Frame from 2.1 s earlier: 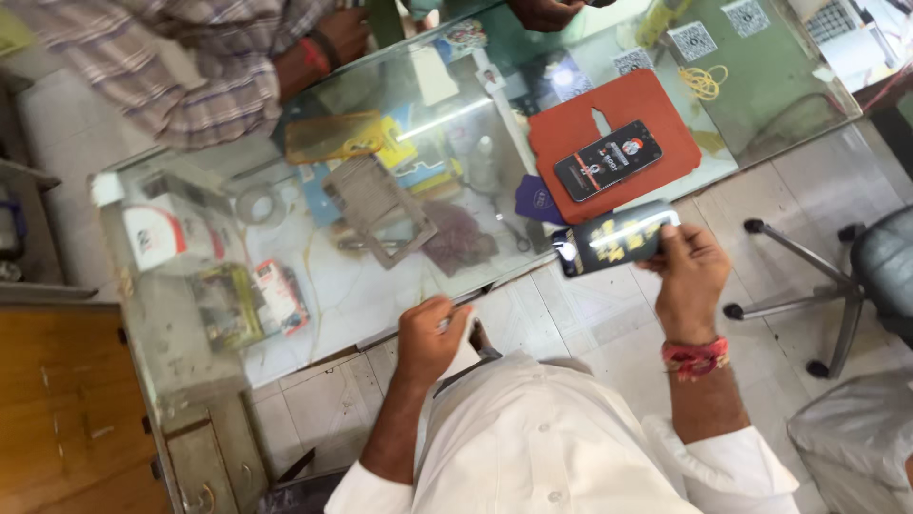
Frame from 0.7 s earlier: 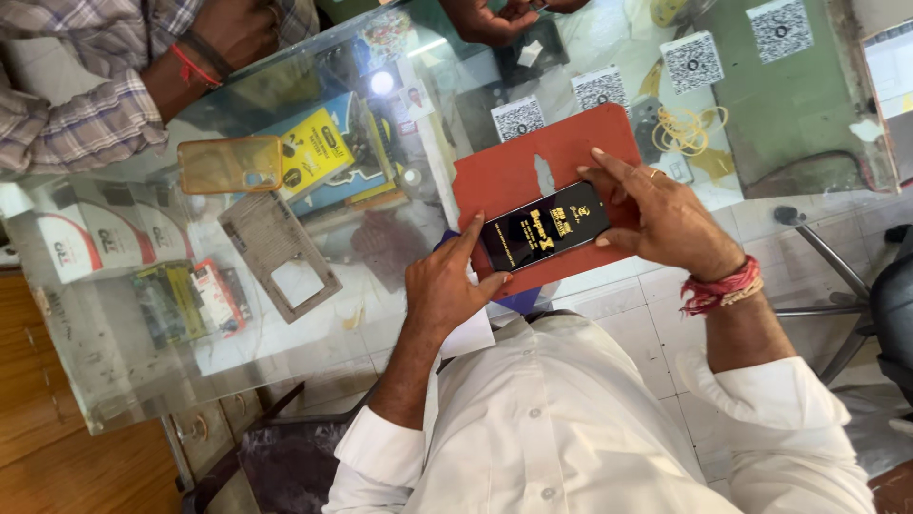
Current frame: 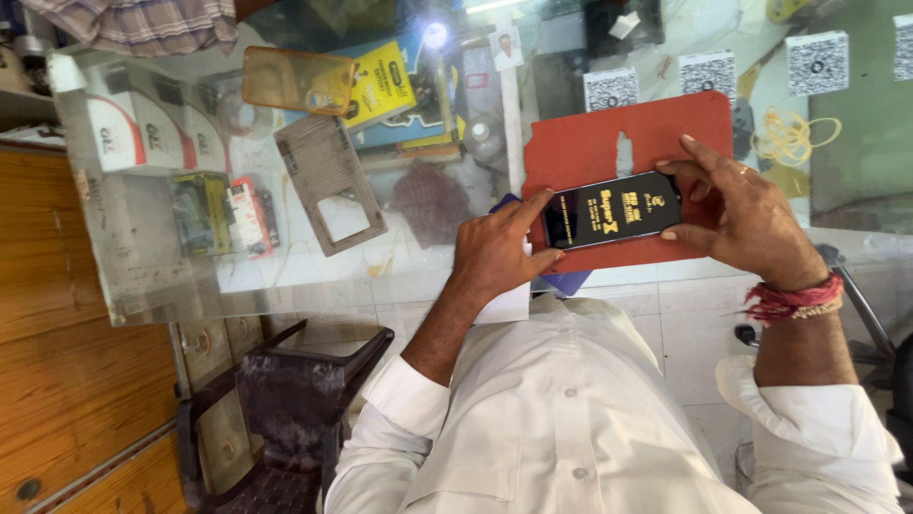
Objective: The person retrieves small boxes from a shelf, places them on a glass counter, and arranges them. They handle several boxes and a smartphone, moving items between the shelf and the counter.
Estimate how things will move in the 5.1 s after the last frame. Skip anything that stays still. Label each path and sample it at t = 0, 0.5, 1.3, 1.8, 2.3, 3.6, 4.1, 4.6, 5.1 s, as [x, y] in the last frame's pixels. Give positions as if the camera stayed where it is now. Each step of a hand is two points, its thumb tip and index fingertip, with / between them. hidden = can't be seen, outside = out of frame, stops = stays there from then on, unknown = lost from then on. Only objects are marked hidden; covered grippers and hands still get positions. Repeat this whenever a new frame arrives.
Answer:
white paper sleeve: [505, 303] [510, 304] [493, 311] [507, 306] [461, 358] [465, 109] [547, 102] stops
white paper sleeve: hidden hidden hidden hidden hidden [457, 43] [578, 82] stops
left hand: [558, 261]/[545, 189] [562, 260]/[547, 183] [537, 267]/[506, 190] [439, 276]/[448, 246] [443, 324]/[454, 283] [433, 99]/[425, 92] [506, 191]/[485, 157] [556, 270]/[527, 172] [556, 263]/[522, 167]
right hand: [664, 240]/[684, 132] [678, 243]/[707, 126] [708, 229]/[770, 106] [616, 326]/[608, 252] [483, 328]/[475, 312] [571, 156]/[577, 138] [725, 174]/[736, 139] [648, 252]/[688, 139] [655, 244]/[706, 130]

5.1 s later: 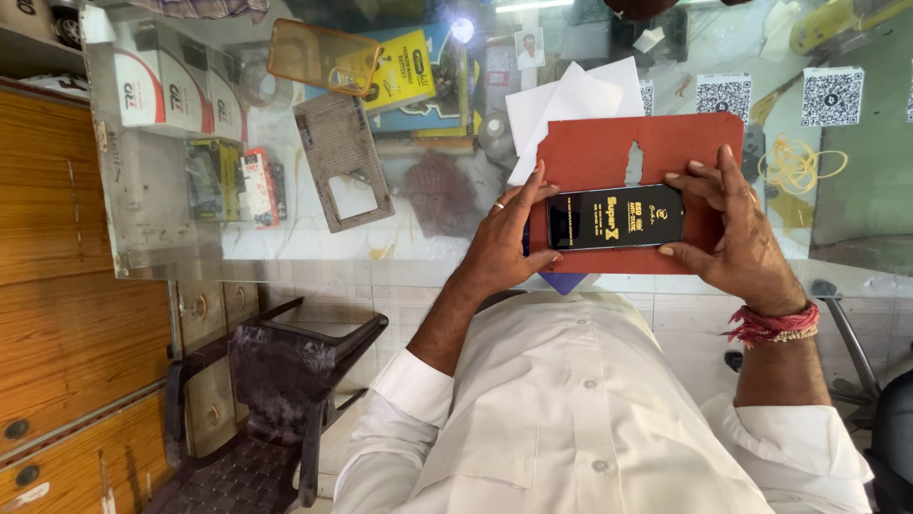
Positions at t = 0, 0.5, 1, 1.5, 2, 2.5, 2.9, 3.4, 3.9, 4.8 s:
left hand: [560, 260]/[539, 162] [564, 255]/[550, 170] [557, 252]/[544, 173] [559, 255]/[547, 174] [567, 254]/[552, 170] [560, 261]/[546, 165] [561, 257]/[545, 165] [559, 254]/[542, 166] [558, 256]/[543, 164] [434, 254]/[422, 232]
right hand: [660, 253]/[724, 145] [666, 253]/[736, 144] [686, 256]/[797, 136] [678, 260]/[769, 142] [674, 250]/[747, 141] [666, 250]/[728, 138] [664, 257]/[726, 143] [669, 250]/[741, 141] [664, 251]/[733, 138] [646, 242]/[665, 181]

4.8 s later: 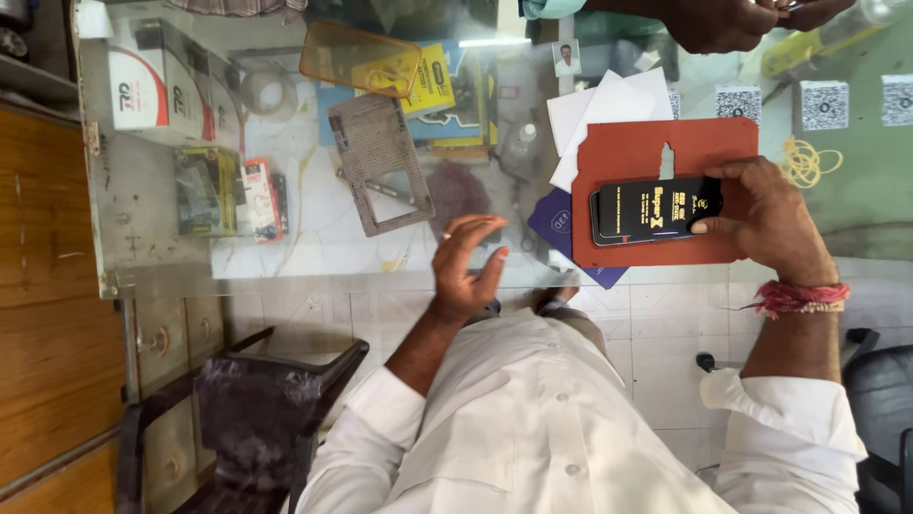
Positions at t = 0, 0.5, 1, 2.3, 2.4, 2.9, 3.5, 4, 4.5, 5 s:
black screen protector with gold lettering: [658, 207] [649, 238] [571, 438] [625, 434] [625, 438] [605, 425] [624, 287] [624, 286] [477, 338] outside
white paper sleeve: [609, 107] [609, 107] [612, 97] [627, 85] [633, 61] [499, 220] [311, 413] [248, 488] [303, 462] outside
left hand: [505, 246]/[497, 222] [501, 280]/[497, 266] [619, 92]/[591, 72] [614, 67]/[611, 67] [618, 36]/[606, 30] [476, 230]/[466, 220] [283, 425]/[279, 420] [218, 513]/[211, 511] [281, 495]/[275, 498] outside
right hand: [695, 230]/[713, 171] [687, 269]/[708, 269] [608, 442]/[608, 430] [663, 450]/[666, 439] [664, 454]/[668, 441] [653, 437]/[656, 425] [671, 268]/[673, 255] [648, 259]/[651, 238] [519, 340]/[521, 335] outside

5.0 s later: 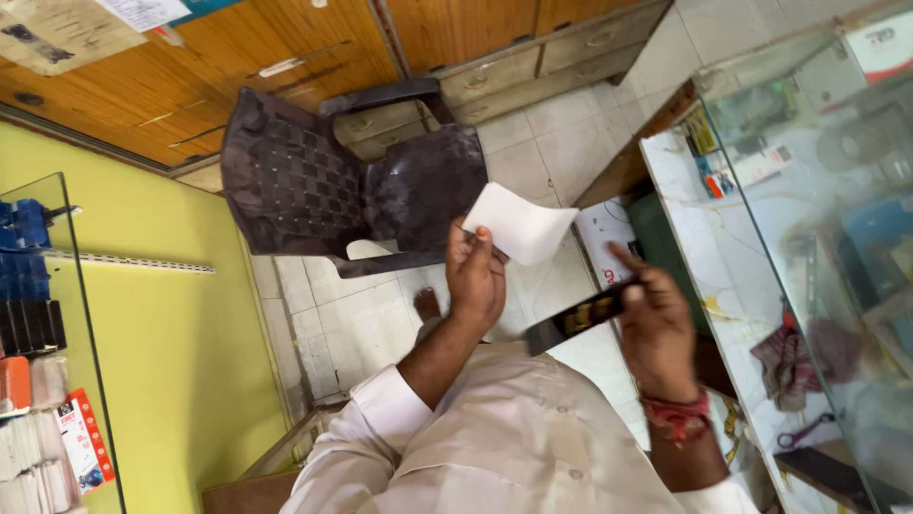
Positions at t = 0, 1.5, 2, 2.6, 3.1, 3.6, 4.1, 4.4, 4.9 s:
black screen protector with gold lettering: [582, 316] [274, 74] [251, 60] [207, 62] hidden hidden hidden hidden hidden
white paper sleeve: [519, 224] [259, 137] [250, 127] [240, 127] [201, 93] outside outside outside outside
left hand: [482, 227]/[484, 218] [250, 129]/[259, 131] [242, 117]/[249, 119] [223, 122]/[233, 121] [170, 59]/[183, 66] outside outside outside outside
right hand: [628, 284]/[629, 276] [300, 55]/[311, 51] [263, 37]/[263, 18] [214, 50]/[212, 28] [223, 78]/[224, 57] outside outside outside outside

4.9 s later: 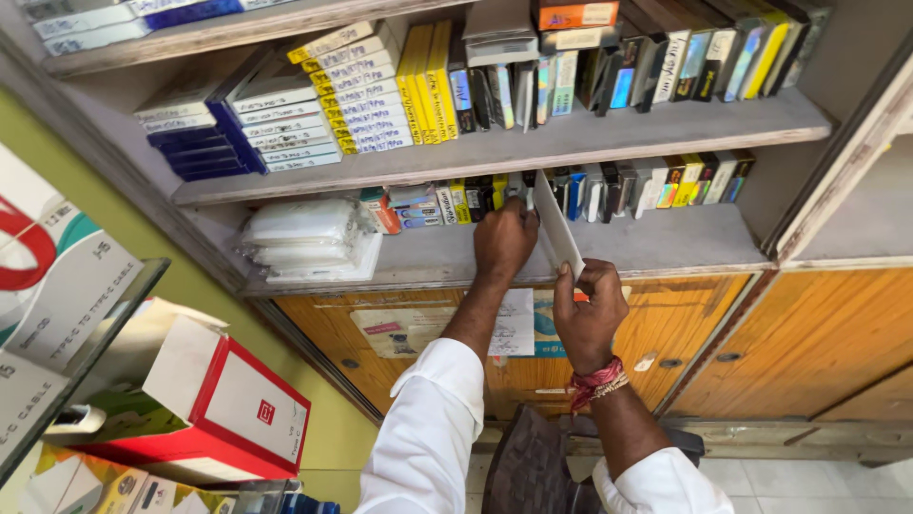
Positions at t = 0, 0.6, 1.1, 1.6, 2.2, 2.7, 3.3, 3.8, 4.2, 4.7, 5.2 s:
white paper sleeve: [556, 228] [540, 233] [541, 213] hidden hidden hidden hidden hidden hidden hidden hidden
left hand: [534, 212]/[524, 212] [528, 207]/[524, 207] [528, 207]/[524, 210] [497, 207]/[497, 206] [509, 208]/[507, 203] [513, 206]/[505, 207] [510, 205]/[504, 206] [509, 205]/[503, 207] [517, 214]/[518, 211] [492, 207]/[490, 204] [511, 205]/[513, 205]
right hand: [564, 264]/[579, 276] [545, 277]/[553, 282] [548, 239]/[554, 246] [521, 206]/[551, 209] [531, 194]/[553, 199] [538, 195]/[555, 203] [540, 200]/[554, 209] [522, 206]/[538, 212] [517, 200]/[528, 200] [532, 191]/[538, 196] [535, 191]/[539, 197]

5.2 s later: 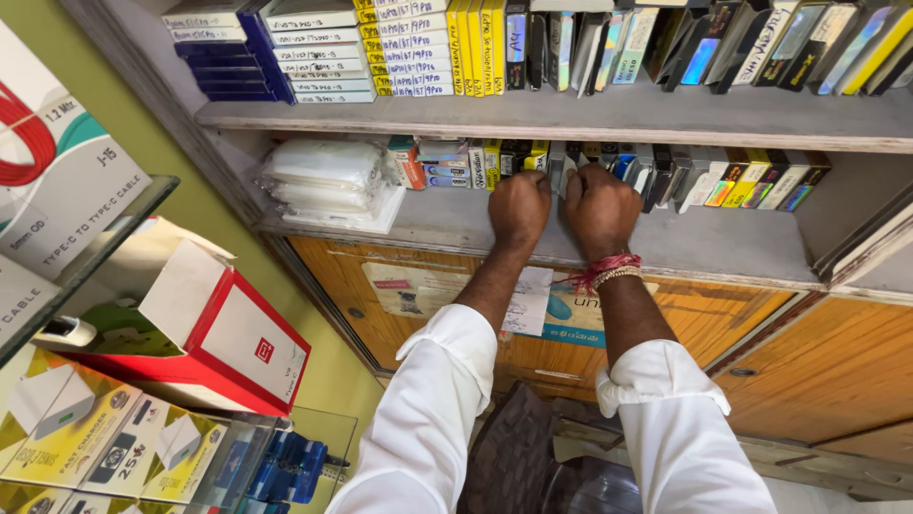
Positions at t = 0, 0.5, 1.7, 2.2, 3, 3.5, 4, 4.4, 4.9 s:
white paper sleeve: hidden hidden [521, 313] outside hidden hidden hidden hidden hidden
left hand: [545, 179]/[546, 180] [551, 173]/[545, 179] [477, 304]/[471, 303] outside unknown
right hand: [574, 168]/[577, 175] [571, 168]/[577, 173] [561, 357]/[558, 341] outside unknown

